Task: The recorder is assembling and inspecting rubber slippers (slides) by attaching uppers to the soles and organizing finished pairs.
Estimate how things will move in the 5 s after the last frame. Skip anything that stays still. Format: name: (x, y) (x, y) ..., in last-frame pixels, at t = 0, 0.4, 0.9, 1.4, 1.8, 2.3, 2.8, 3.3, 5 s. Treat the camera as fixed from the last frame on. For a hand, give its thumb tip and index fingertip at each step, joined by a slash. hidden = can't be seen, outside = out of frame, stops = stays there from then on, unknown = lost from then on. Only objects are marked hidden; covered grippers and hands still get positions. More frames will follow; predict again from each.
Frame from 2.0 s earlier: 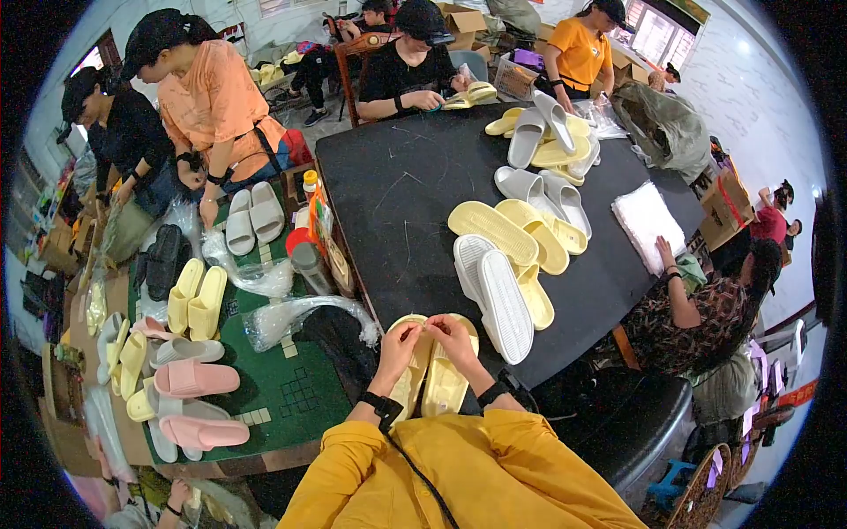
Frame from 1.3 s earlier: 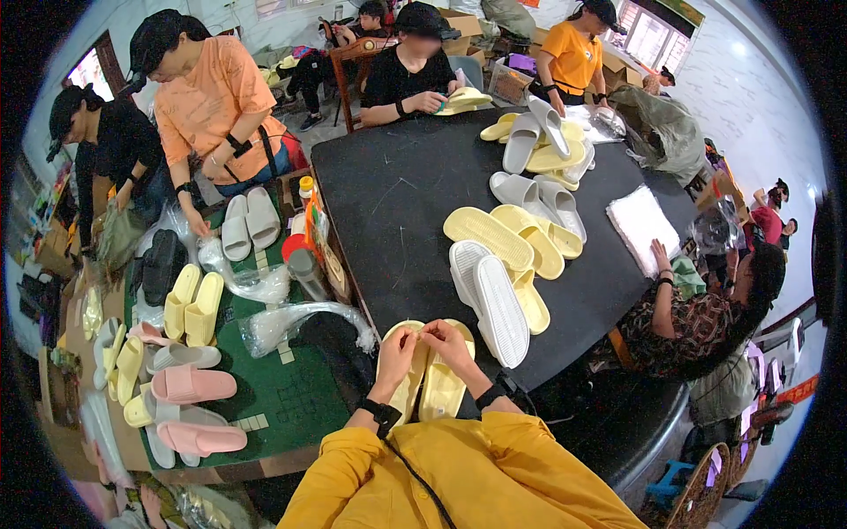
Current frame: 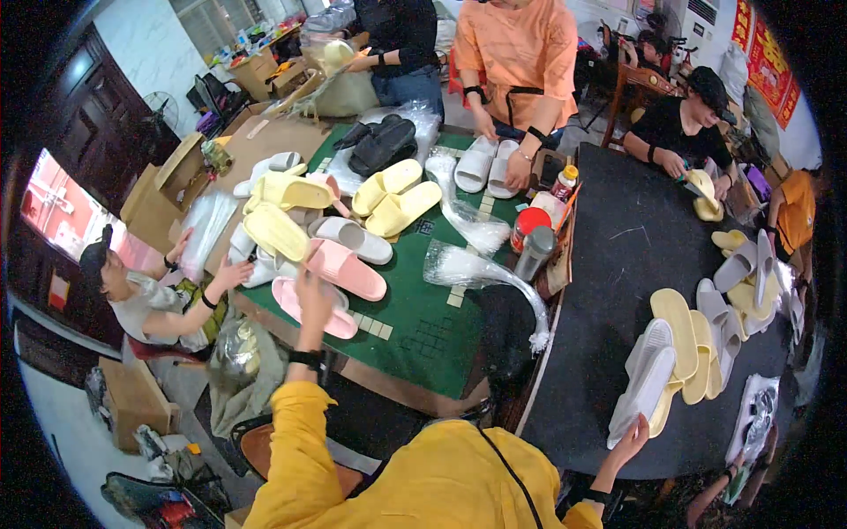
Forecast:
pair of pink slippers: (331, 286) (327, 296) (280, 284) (263, 288) stops
light gray slipper: (644, 390) (652, 384) (652, 383) (641, 393) (615, 383) (568, 386) (558, 384) (561, 380) (566, 387)
light gray slipper: (635, 360) (635, 364) (635, 364) (636, 359) (618, 364) (587, 373) (576, 375) (586, 389) (588, 417)
left hand: (327, 285)/(316, 262) (371, 327)/(379, 314) (308, 306)/(313, 291) (319, 305)/(318, 291) (430, 340)/(436, 333) (545, 396)/(544, 360) (548, 373)/(532, 355) (546, 366)/(543, 372) (522, 375)/(527, 367)
right hand: (635, 422)/(641, 416) (632, 419)/(655, 412) (628, 427)/(653, 418) (624, 425)/(637, 425) (584, 424)/(602, 421) (544, 431)/(561, 417) (553, 399)/(586, 383) (568, 440)/(579, 432) (575, 439)/(609, 416)

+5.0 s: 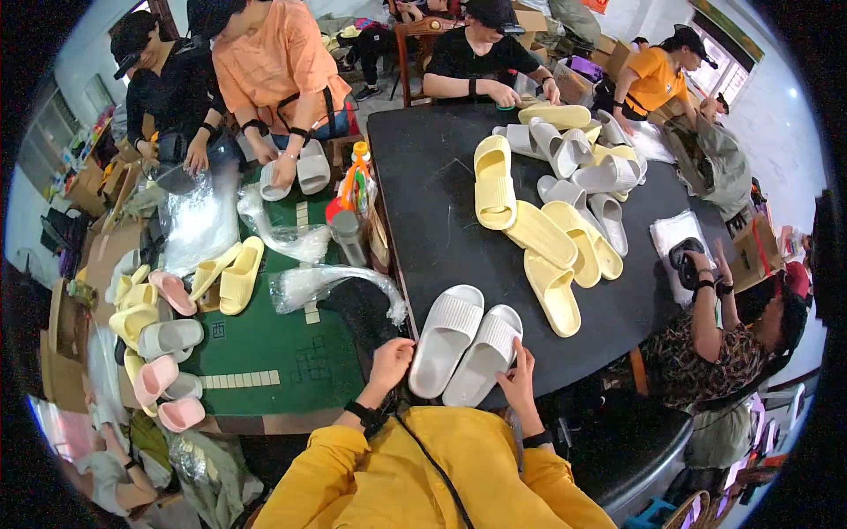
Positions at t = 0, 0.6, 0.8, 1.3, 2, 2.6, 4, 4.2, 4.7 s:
left hand: (409, 349)/(410, 340) (399, 353)/(393, 353) (420, 400)/(415, 395) (365, 366)/(376, 382) (376, 323)/(386, 314) (434, 358)/(433, 356) (471, 356)/(460, 339) (471, 354)/(456, 347) (468, 355)/(453, 353)
right hand: (502, 374)/(518, 338) (513, 368)/(524, 344) (460, 379)/(444, 367) (453, 391)/(445, 388) (435, 411)/(427, 407) (487, 394)/(479, 399) (481, 357)/(475, 352) (501, 350)/(492, 348) (483, 295)/(479, 295)

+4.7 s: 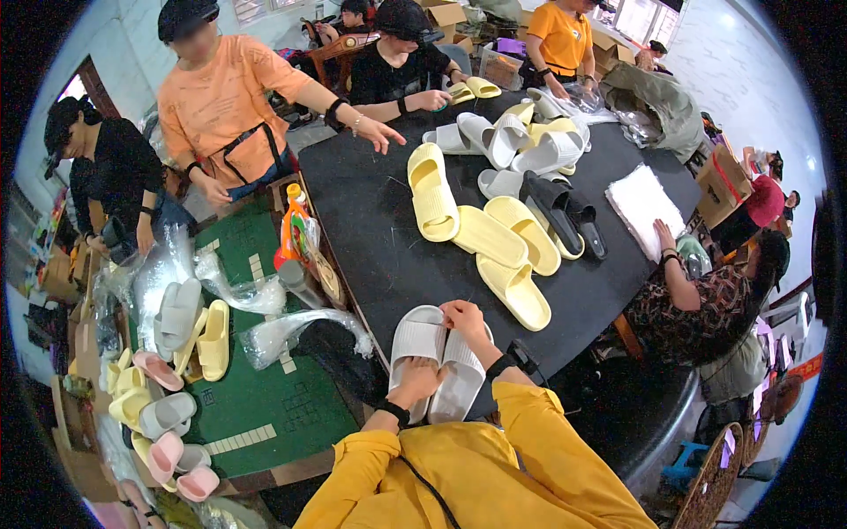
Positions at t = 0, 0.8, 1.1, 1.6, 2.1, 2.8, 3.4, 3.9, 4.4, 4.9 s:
light gray slipper: (416, 350) (414, 363) (416, 364) (417, 366) (416, 366) (417, 366) (417, 367) (415, 367) (416, 369) (332, 420)
light gray slipper: (459, 373) (463, 371) (466, 372) (462, 372) (461, 373) (461, 372) (461, 373) (461, 372) (460, 373) (380, 390)
left hand: (447, 368)/(433, 368) (434, 336)/(437, 327) (436, 331)/(437, 329) (437, 331)/(438, 332) (438, 332)/(441, 332) (439, 332)/(441, 331) (438, 331)/(440, 332) (436, 331)/(435, 335) (436, 334)/(434, 336) (299, 402)/(299, 409)
right hand: (447, 306)/(444, 307) (444, 332)/(439, 328) (447, 328)/(442, 324) (457, 327)/(452, 320) (453, 327)/(450, 327) (453, 326)/(450, 326) (448, 330)/(448, 329) (446, 334)/(445, 334) (448, 332)/(446, 332) (521, 285)/(531, 270)

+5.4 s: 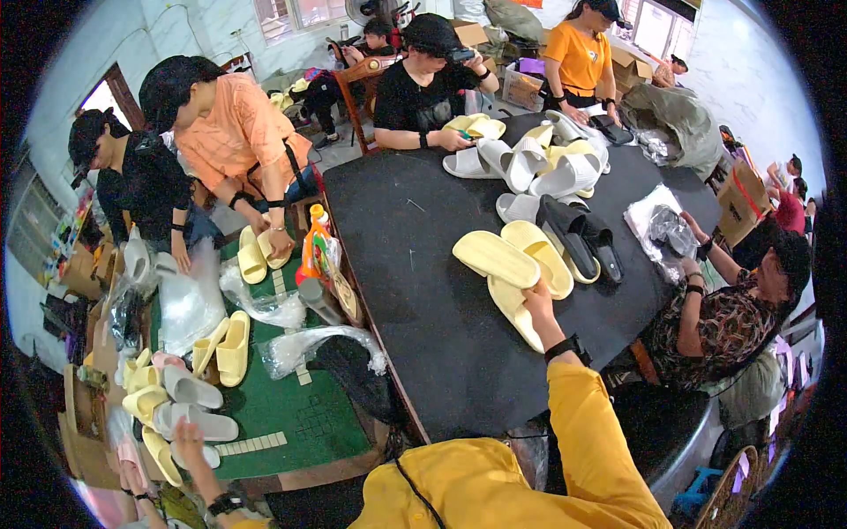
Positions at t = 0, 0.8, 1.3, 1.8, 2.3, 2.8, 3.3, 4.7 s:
yellow slipper: (517, 311) (425, 391) (434, 395) (422, 386) stops
yellow slipper: (496, 258) (477, 346) (471, 358) (467, 385) (464, 387) (456, 390) stops
left hand: (186, 433)/(181, 423) (410, 415)/(379, 381) (429, 413)/(416, 374) (410, 389)/(430, 363) (380, 377)/(375, 378) (384, 396)/(380, 402) (372, 439)/(373, 447) (345, 391)/(342, 385)
right hand: (517, 289)/(520, 272) (442, 411)/(431, 378) (458, 376)/(470, 372) (452, 398)/(454, 387) (459, 397)/(460, 386) (463, 409)/(459, 404) (409, 441)/(400, 437) (445, 433)/(439, 437)

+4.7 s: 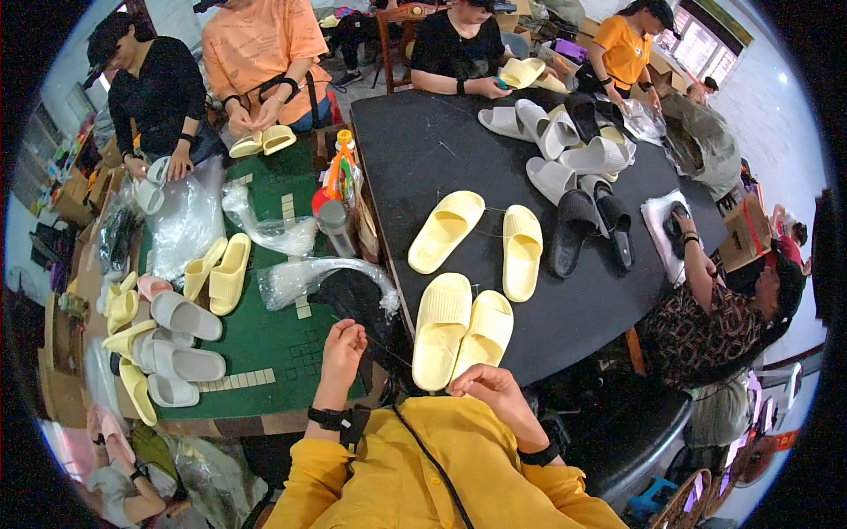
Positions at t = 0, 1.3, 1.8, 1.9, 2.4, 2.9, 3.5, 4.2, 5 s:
left hand: (354, 328)/(351, 322) (463, 346)/(454, 326) (464, 339)/(454, 336) (467, 339)/(453, 338) (468, 343)/(448, 345) (468, 343)/(450, 341) (458, 347)/(448, 339) (458, 311)/(458, 305) (461, 313)/(463, 308)
right hand: (465, 383)/(459, 386) (460, 328)/(460, 344) (458, 349)/(468, 338) (468, 358)/(476, 340) (496, 303)/(500, 300) (470, 288)/(472, 285) (470, 297)/(466, 295) (473, 309)/(471, 302) (476, 309)/(471, 304)

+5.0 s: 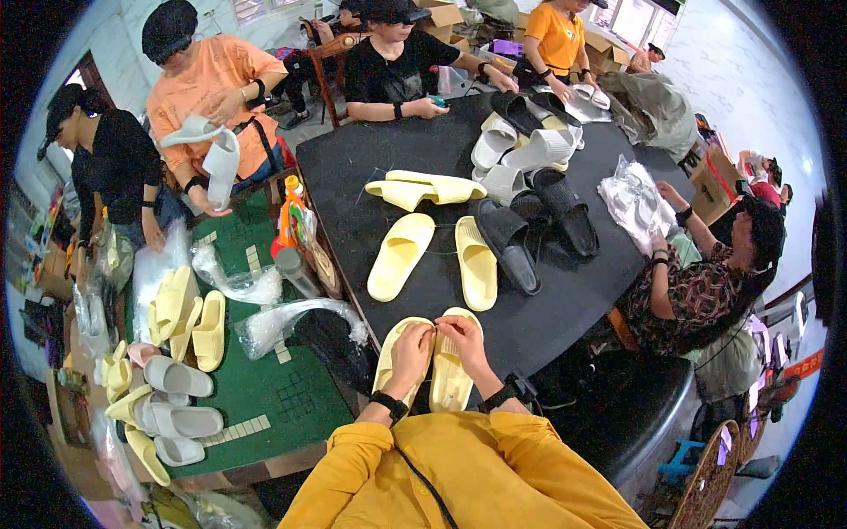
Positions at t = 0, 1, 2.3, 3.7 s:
yellow slipper: (402, 364) (403, 363) (403, 364) (204, 446)
yellow slipper: (454, 364) (454, 363) (454, 364) (198, 392)
left hand: (429, 332)/(429, 327) (426, 332)/(428, 327) (427, 332)/(428, 329) (125, 417)/(132, 414)
right hand: (443, 325)/(438, 321) (441, 327)/(436, 324) (439, 328)/(436, 325) (458, 260)/(457, 249)

